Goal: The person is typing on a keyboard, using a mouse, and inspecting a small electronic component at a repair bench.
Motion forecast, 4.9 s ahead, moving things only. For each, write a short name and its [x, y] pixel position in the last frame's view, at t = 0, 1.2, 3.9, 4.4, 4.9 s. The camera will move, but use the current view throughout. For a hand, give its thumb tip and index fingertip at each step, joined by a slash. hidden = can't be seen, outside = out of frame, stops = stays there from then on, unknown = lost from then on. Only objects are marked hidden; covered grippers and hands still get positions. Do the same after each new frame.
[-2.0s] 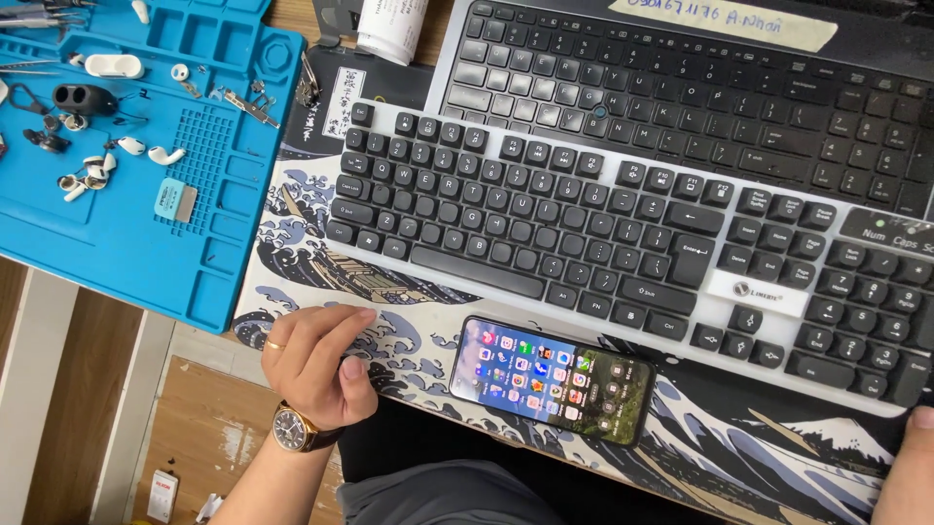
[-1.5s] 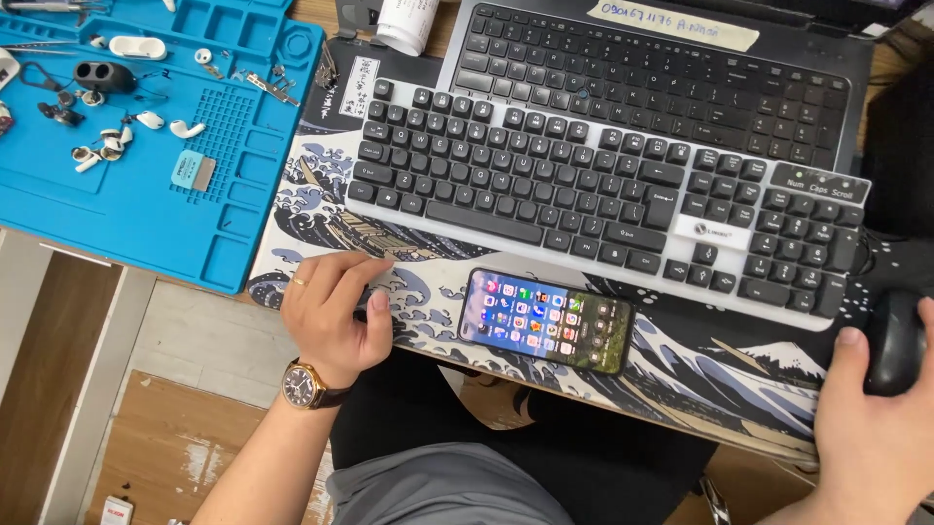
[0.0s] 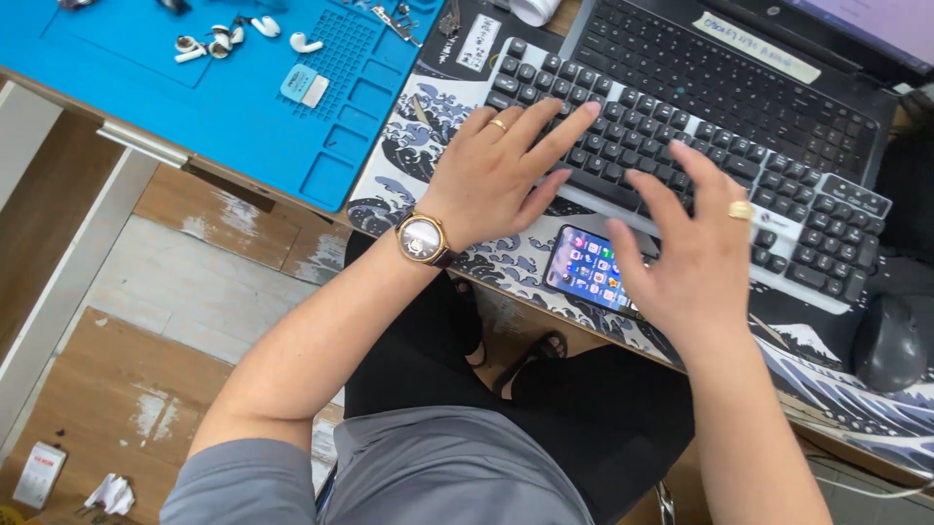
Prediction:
left hand: [571, 168]/[592, 108] [593, 192]/[580, 121] [578, 165]/[567, 119] stops

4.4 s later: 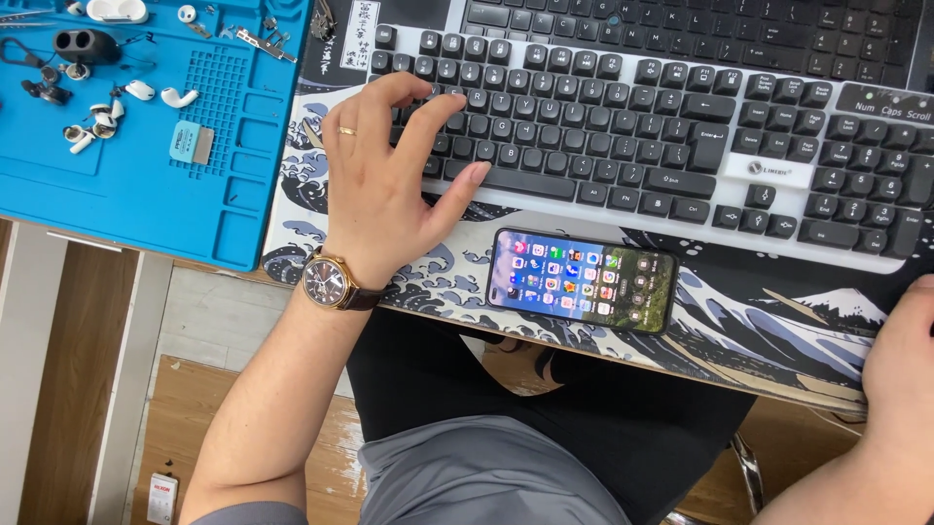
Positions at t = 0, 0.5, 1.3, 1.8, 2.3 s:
right hand: outside/[900, 302] outside/[904, 336] outside/[900, 343] outside/[898, 350] [931, 276]/[905, 345]

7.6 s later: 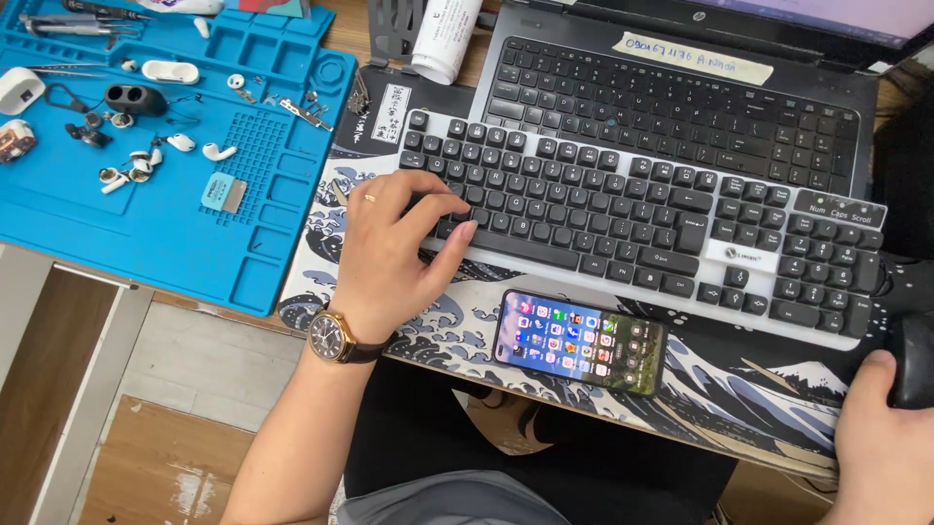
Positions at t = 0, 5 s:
black computer mouse: [914, 359] [886, 358]
right hand: [888, 354]/[913, 404] [877, 352]/[866, 396]

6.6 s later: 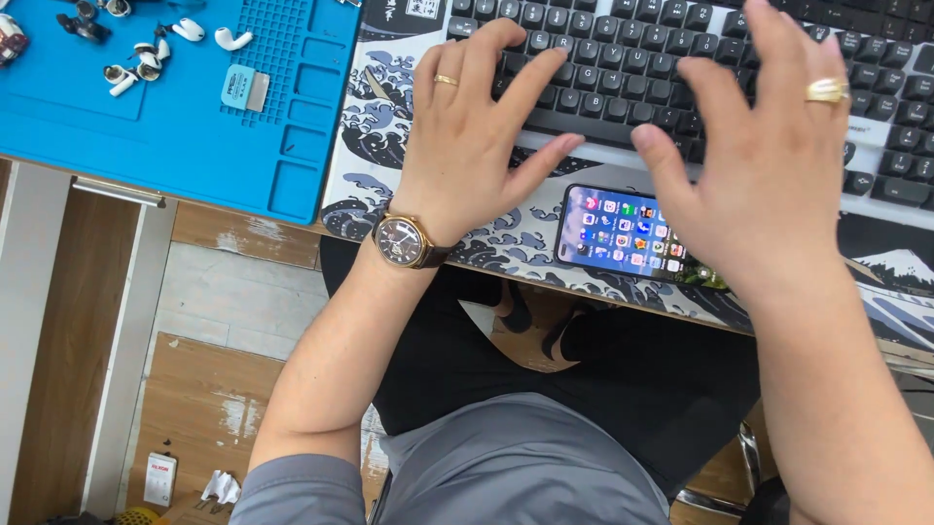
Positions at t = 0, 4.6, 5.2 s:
left hand: [578, 133]/[552, 52] [559, 172]/[536, 98] [557, 168]/[534, 104]
right hand: [645, 124]/[692, 68] outside outside

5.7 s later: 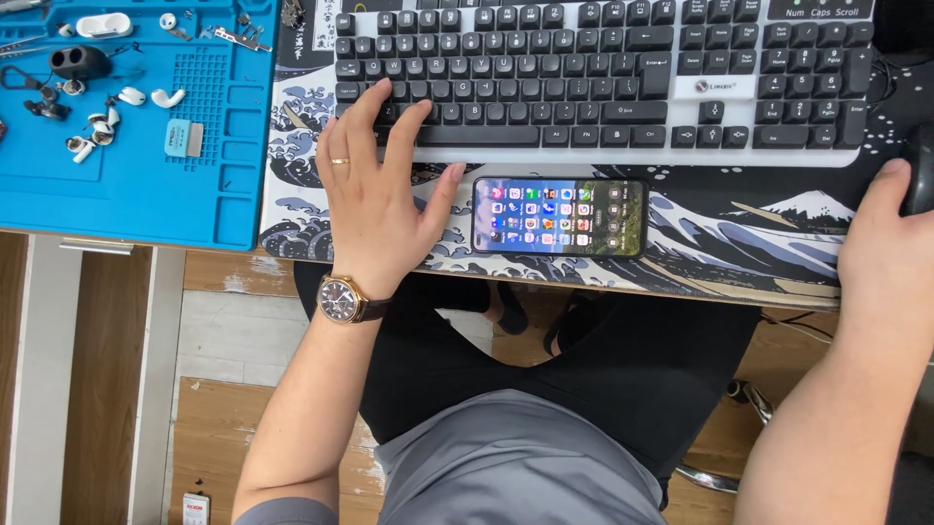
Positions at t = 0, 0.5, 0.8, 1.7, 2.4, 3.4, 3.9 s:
left hand: [456, 162]/[426, 108] [474, 138]/[426, 69] [463, 128]/[420, 73] [479, 133]/[437, 66] [474, 128]/[438, 61] [469, 124]/[428, 52] [456, 112]/[425, 67]

